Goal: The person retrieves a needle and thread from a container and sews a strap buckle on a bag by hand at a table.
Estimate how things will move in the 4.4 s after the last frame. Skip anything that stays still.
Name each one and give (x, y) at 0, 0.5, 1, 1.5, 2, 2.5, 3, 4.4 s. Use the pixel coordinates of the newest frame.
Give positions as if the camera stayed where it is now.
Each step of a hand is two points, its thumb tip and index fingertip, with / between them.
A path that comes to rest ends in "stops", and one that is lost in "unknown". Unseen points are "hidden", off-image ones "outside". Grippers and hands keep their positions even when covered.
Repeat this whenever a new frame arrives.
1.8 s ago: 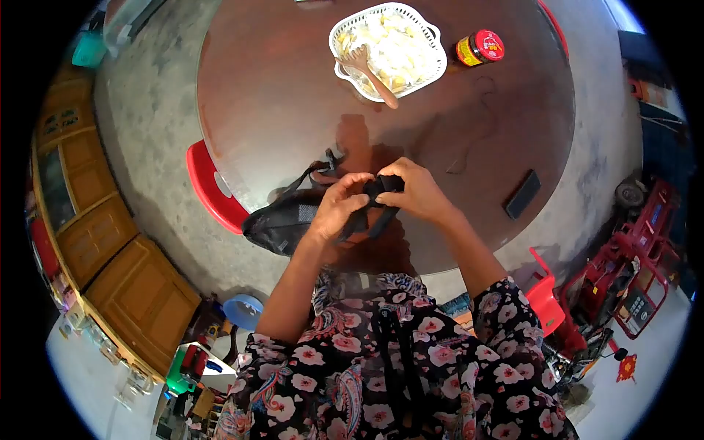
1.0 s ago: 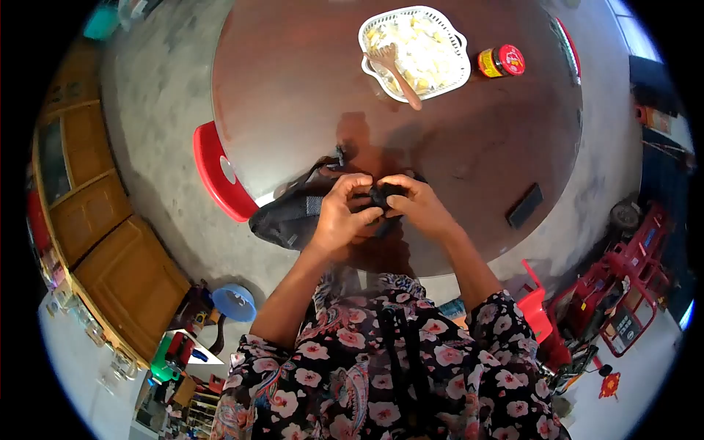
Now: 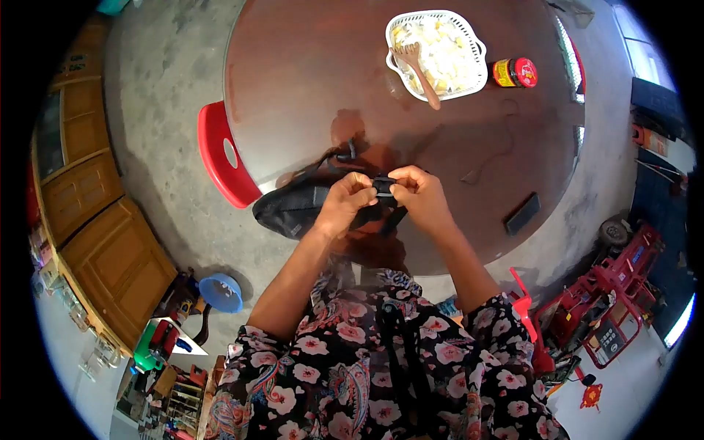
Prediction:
left hand: (374, 191)/(372, 185) (373, 188)/(372, 170) (378, 190)/(375, 176) (379, 188)/(376, 176) (378, 183)/(376, 173) (371, 180)/(371, 176) (376, 183)/(371, 176) (370, 177)/(366, 159)

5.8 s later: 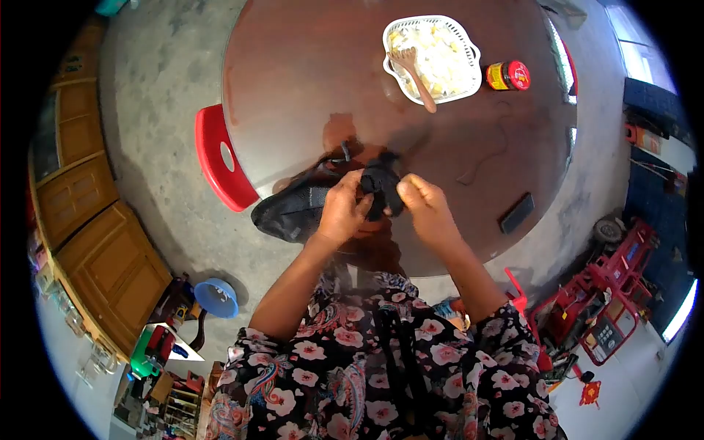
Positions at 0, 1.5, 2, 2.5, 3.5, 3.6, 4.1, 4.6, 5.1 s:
left hand: (367, 196)/(368, 173) (381, 184)/(380, 175) (387, 191)/(388, 182) (388, 217)/(393, 206) (372, 199)/(369, 190) (373, 201)/(371, 194) (380, 211)/(382, 204) (382, 207)/(385, 197) (385, 202)/(387, 192)
right hand: (398, 193)/(395, 201) (387, 184)/(382, 163) (399, 167)/(401, 165) (418, 111)/(408, 103) (462, 297)/(458, 293) (455, 279)/(451, 271) (396, 204)/(403, 196) (398, 190)/(399, 181) (407, 183)/(406, 187)

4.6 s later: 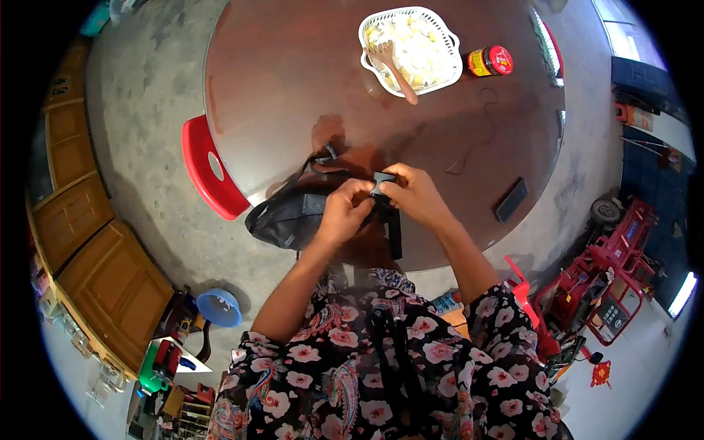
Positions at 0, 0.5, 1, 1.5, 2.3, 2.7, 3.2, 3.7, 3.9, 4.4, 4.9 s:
left hand: (371, 202)/(373, 191) (372, 196)/(374, 186) (369, 190)/(375, 179) (385, 183)/(386, 177) (375, 184)/(380, 172) (370, 179)/(369, 179) (372, 196)/(375, 186) (363, 192)/(362, 187) (365, 197)/(364, 193) (363, 193)/(362, 189) (366, 191)/(366, 187)
right hand: (385, 183)/(386, 174) (393, 176)/(393, 180) (402, 176)/(399, 175) (401, 174)/(401, 171) (406, 160)/(397, 153) (391, 172)/(387, 180) (396, 165)/(392, 175) (384, 187)/(383, 188) (404, 155)/(394, 160) (385, 181)/(386, 181) (387, 176)/(380, 160)

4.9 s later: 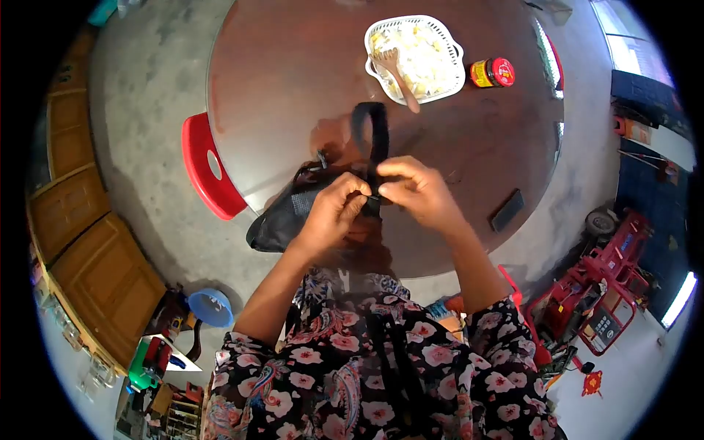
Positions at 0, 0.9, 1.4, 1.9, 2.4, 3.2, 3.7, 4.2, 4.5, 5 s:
left hand: (366, 198)/(367, 193) (367, 229)/(369, 227) (365, 207)/(361, 184) (376, 199)/(373, 187) (376, 193)/(373, 188) (377, 203)/(384, 192) (378, 199)/(379, 192) (376, 209)/(377, 203) (384, 204)/(387, 186) (382, 202)/(385, 194)
right hand: (388, 184)/(382, 168) (469, 109)/(469, 107) (389, 182)/(386, 178) (397, 171)/(395, 170) (395, 179)/(395, 174) (388, 182)/(383, 156) (404, 157)/(398, 152) (433, 151)/(424, 149) (433, 150)/(427, 150) (433, 156)/(422, 156)

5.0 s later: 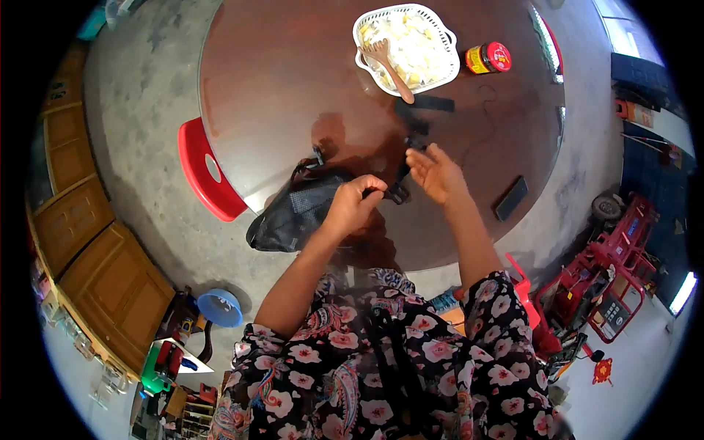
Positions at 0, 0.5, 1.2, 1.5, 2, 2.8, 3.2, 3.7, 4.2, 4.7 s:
left hand: (379, 196)/(382, 188) (375, 185)/(377, 183) (367, 184)/(370, 178) (372, 179)/(374, 178) (359, 182)/(366, 168) (381, 175)/(379, 178) (381, 177)/(379, 178) (372, 182)/(372, 174) (375, 180)/(378, 177) (370, 176)/(371, 174)
right hand: (429, 146)/(419, 147) (399, 173)/(393, 176) (400, 156)/(396, 160) (397, 158)/(393, 160) (400, 160)/(399, 161) (393, 168)/(391, 168) (397, 163)/(395, 163) (401, 160)/(398, 161) (393, 166)/(390, 165) (390, 160)/(388, 164)

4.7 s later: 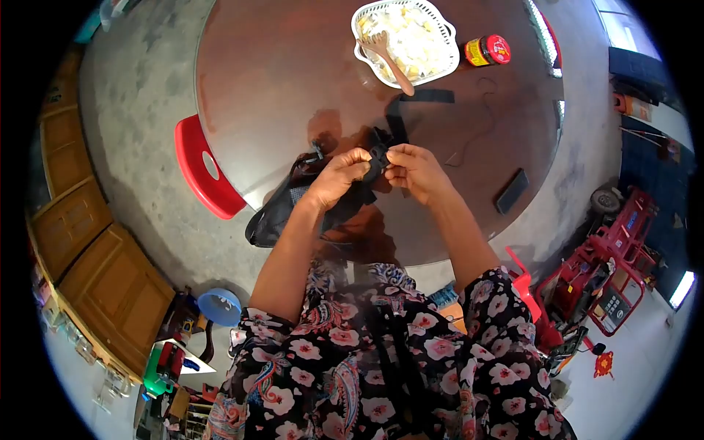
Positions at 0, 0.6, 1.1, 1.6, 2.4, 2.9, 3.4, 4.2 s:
left hand: (371, 168)/(372, 167) (379, 173)/(381, 170) (376, 161)/(377, 159) (380, 165)/(376, 163) (379, 169)/(377, 168) (376, 156)/(376, 152) (375, 161)/(377, 157) (370, 171)/(373, 162)

